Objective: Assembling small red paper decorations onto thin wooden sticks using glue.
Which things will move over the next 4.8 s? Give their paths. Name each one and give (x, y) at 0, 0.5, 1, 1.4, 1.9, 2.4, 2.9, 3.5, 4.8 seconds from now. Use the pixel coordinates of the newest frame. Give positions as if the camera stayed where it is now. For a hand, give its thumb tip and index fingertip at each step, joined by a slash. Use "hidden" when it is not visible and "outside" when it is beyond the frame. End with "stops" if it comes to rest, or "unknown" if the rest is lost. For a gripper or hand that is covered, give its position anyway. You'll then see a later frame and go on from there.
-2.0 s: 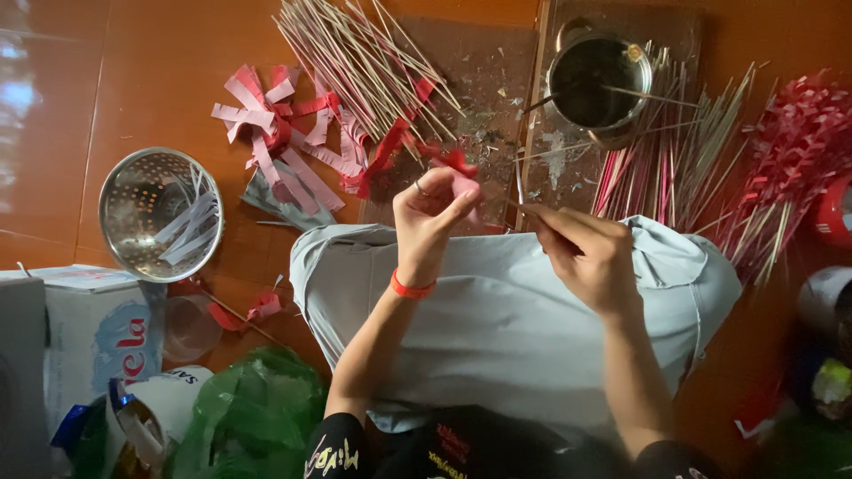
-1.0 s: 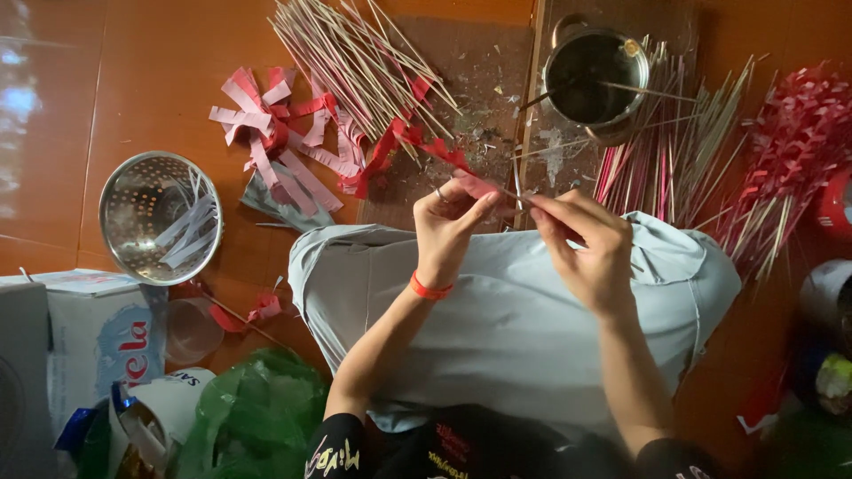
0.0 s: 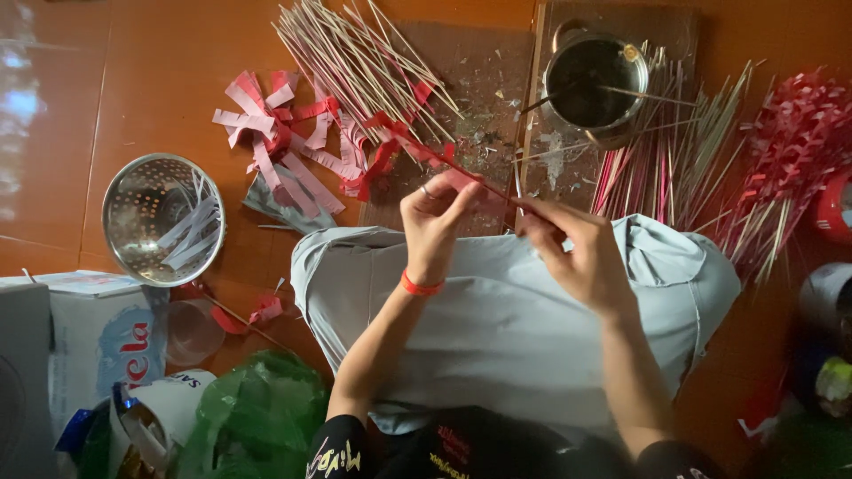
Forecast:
thin wooden stick with red paper fringe: (455, 168) (452, 158) (452, 157) (449, 156) (450, 161) (445, 170) (441, 174) (441, 180) (428, 149)
left hand: (474, 188)/(478, 187) (475, 179)/(482, 180) (473, 179)/(479, 181) (482, 187)/(486, 179) (486, 190)/(486, 182) (489, 192)/(493, 187) (494, 196)/(496, 171) (495, 194)/(501, 189) (445, 153)/(449, 155)
right hand: (524, 221)/(520, 198) (534, 216)/(524, 207) (528, 215)/(519, 201) (525, 215)/(521, 207) (532, 207)/(526, 192) (530, 207)/(532, 188) (534, 202)/(534, 185) (536, 204)/(535, 188) (573, 84)/(595, 101)

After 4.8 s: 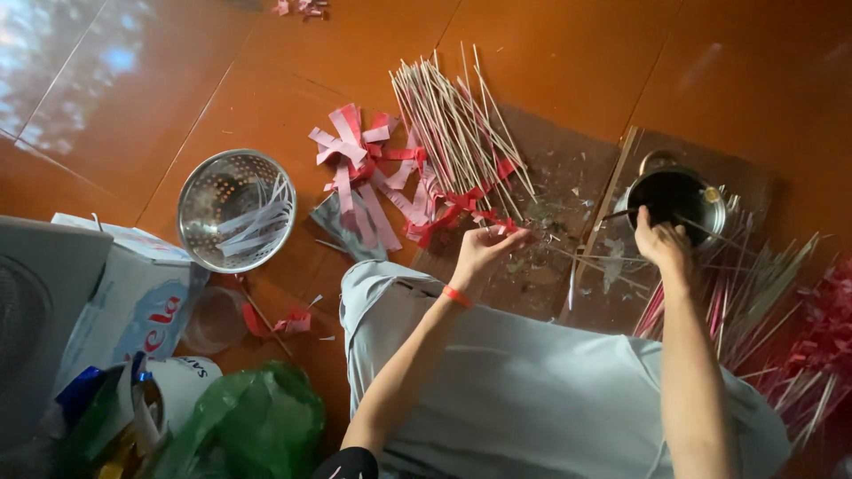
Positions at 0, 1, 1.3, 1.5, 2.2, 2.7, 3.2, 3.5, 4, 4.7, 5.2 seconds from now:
thin wooden stick with red paper fringe: (506, 225) (519, 228) (516, 237) (513, 236) (511, 229) (507, 232) (503, 234) (501, 231) (503, 229) (521, 210) (507, 219)
right hand: (645, 207)/(659, 226) (648, 275)/(636, 241) (555, 283)/(547, 253) (554, 281)/(546, 253) (580, 264)/(587, 250) (580, 263)/(591, 254) (582, 262)/(591, 255) (582, 265)/(584, 253) (583, 263)/(587, 254) (587, 260)/(591, 251) (568, 287)/(567, 278)

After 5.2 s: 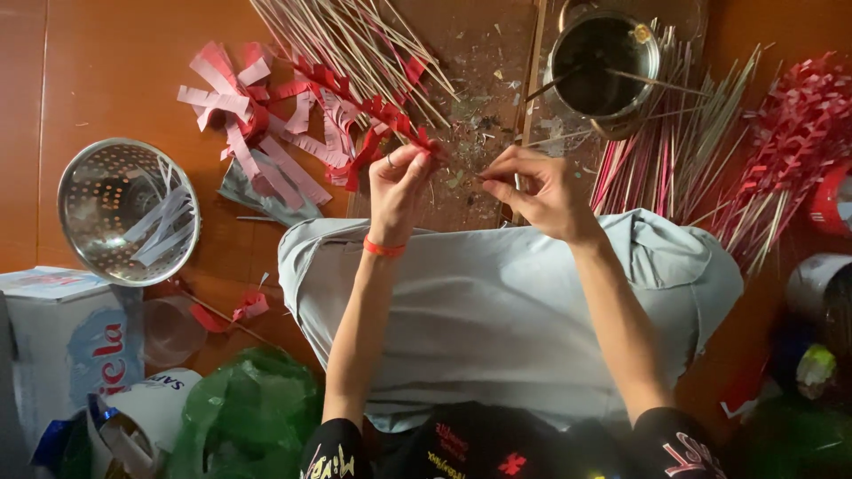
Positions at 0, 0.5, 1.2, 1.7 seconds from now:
thin wooden stick with red paper fringe: (402, 128) (403, 131) (808, 164) hidden
left hand: (423, 157)/(430, 152) (432, 155)/(435, 150) (478, 229)/(463, 219) (475, 233)/(459, 224)
right hand: (487, 187)/(483, 177) (490, 180)/(487, 166) (798, 201)/(801, 192) (647, 213)/(679, 198)

